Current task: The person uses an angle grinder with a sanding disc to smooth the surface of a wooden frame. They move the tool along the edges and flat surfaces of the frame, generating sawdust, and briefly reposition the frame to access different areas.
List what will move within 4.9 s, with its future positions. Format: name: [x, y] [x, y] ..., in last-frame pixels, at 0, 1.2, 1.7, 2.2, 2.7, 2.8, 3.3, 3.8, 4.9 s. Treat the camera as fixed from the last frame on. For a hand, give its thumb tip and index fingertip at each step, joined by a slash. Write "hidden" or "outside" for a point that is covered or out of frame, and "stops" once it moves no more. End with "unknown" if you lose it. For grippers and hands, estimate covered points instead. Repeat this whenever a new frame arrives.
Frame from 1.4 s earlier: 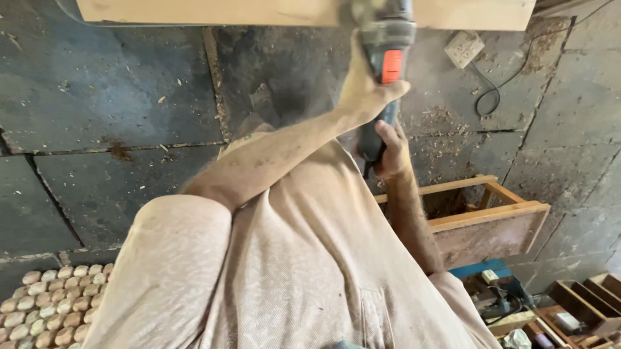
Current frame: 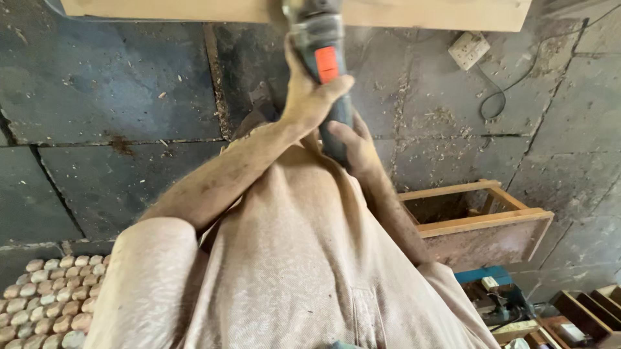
angle grinder with orange switch: [325, 66] [458, 70] [496, 78] [308, 54] [111, 49] [104, 49] [207, 48] [302, 58] [444, 55]
left hand: [344, 82]/[289, 36] [475, 85]/[442, 20] [509, 94]/[483, 26] [331, 69]/[276, 21] [120, 42]/[67, 22] [114, 43]/[63, 21] [229, 56]/[168, 25] [324, 72]/[262, 31] [467, 76]/[426, 14]
right hand: [335, 129]/[332, 106] [442, 117]/[427, 106] [471, 120]/[444, 117] [323, 116]/[317, 99] [155, 98]/[164, 72] [148, 100]/[157, 69] [239, 105]/[240, 91] [319, 118]/[314, 105] [431, 114]/[419, 105]

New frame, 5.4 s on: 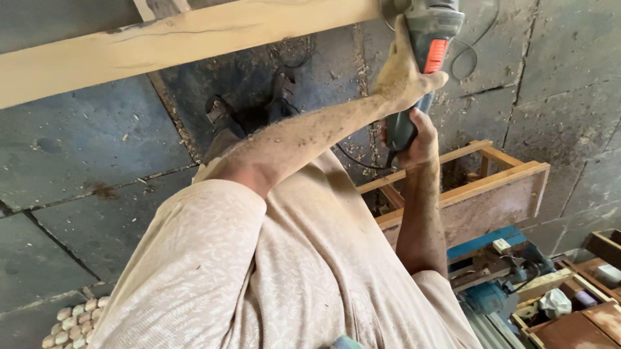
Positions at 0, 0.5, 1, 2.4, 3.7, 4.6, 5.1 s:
angle grinder with orange switch: [427, 56] [359, 55] [161, 64] [354, 43] outside [354, 67] outside
left hand: [442, 77]/[393, 16] [378, 74]/[320, 17] [176, 75]/[115, 41] [367, 66]/[333, 5] outside [366, 100]/[328, 22] outside
right hand: [417, 110]/[395, 107] [359, 110]/[343, 107] [196, 117]/[193, 108] [344, 102]/[336, 93] [345, 24]/[330, 32] [334, 127]/[324, 112] outside

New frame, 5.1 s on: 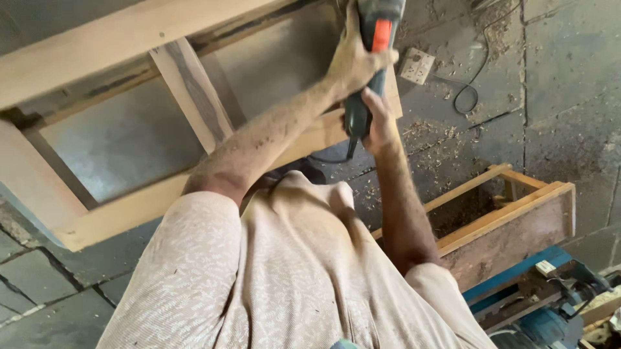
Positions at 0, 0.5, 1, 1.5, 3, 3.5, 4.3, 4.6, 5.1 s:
angle grinder with orange switch: [376, 47] [377, 49] [386, 130] [401, 195] [288, 72] [275, 89] [298, 132] [316, 156] [301, 135]
left hand: [394, 53]/outside [394, 55]/[363, 4] [401, 148]/[362, 87] [411, 219]/[385, 155] [308, 69]/[258, 42] [293, 94]/[241, 57] [316, 138]/[255, 103] [333, 175]/[287, 132] [318, 149]/[281, 103]
right hand: [367, 91]/[356, 86] [368, 93]/[365, 76] [376, 176]/[371, 159] [379, 242]/[379, 215] [300, 122]/[294, 107] [294, 145]/[290, 122] [315, 181]/[310, 167] [331, 205]/[326, 187] [314, 183]/[303, 174]

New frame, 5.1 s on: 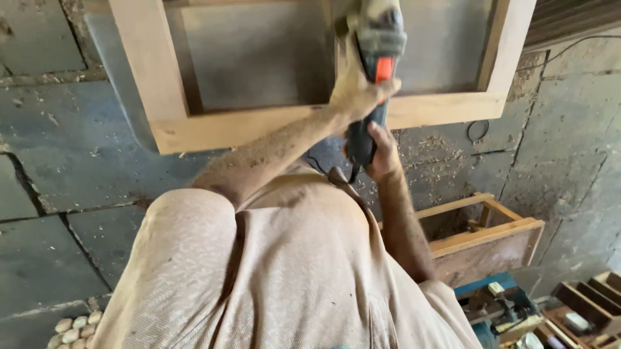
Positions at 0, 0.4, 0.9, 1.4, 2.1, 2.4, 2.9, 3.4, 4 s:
angle grinder with orange switch: [377, 70] [371, 64] [364, 120] [354, 162] [368, 142] [359, 106] [351, 123] [356, 179] [370, 198]
left hand: [395, 84]/[370, 32] [389, 71]/[353, 15] [380, 133]/[337, 77] [367, 181]/[330, 127] [384, 159]/[352, 101] [382, 84]/[369, 70] [366, 133]/[324, 79] [369, 197]/[336, 141] [381, 217]/[349, 163]
right hand: [374, 121]/[354, 117] [367, 114]/[348, 113] [359, 169]/[349, 160] [350, 210]/[342, 193] [354, 189]/[343, 177] [354, 123]/[342, 117] [341, 171]/[334, 159] [344, 225]/[340, 207] [353, 244]/[344, 226]

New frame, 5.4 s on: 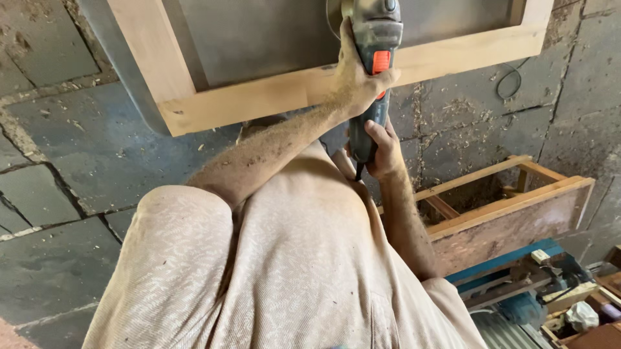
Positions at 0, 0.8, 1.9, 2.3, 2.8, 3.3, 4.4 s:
angle grinder with orange switch: [376, 64] [379, 125] [377, 57] [378, 89] [392, 120] [398, 121] [376, 64]
left hand: [395, 72]/[341, 15] [394, 144]/[353, 86] [396, 65]/[342, 10] [397, 102]/[346, 44] [409, 135]/[366, 77] [411, 139]/[372, 82] [393, 68]/[342, 13]
right hand: [370, 123]/[364, 105] [368, 178]/[363, 163] [371, 113]/[364, 101] [373, 146]/[365, 130] [383, 172]/[377, 154] [385, 172]/[376, 157] [368, 121]/[361, 107]

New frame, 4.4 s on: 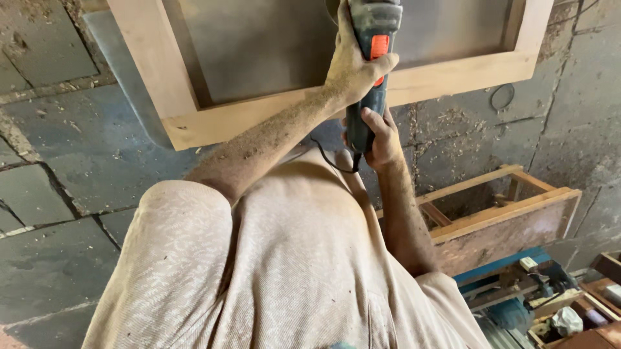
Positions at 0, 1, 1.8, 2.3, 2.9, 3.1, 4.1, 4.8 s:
angle grinder with orange switch: [375, 53] [386, 146] [388, 57] [395, 73] [392, 111] [387, 128] [393, 141] [377, 68]
left hand: [392, 58]/[342, 1] [401, 164]/[360, 108] [409, 44]/[382, 14] [414, 79]/[362, 16] [408, 124]/[359, 66] [402, 143]/[354, 87] [408, 160]/[369, 100] [399, 50]/[377, 28]
right hand: [366, 111]/[359, 98] [374, 196]/[369, 177] [385, 101]/[373, 86] [390, 129]/[379, 118] [386, 167]/[378, 150] [381, 182]/[373, 162] [380, 191]/[373, 174] [366, 108]/[362, 89]

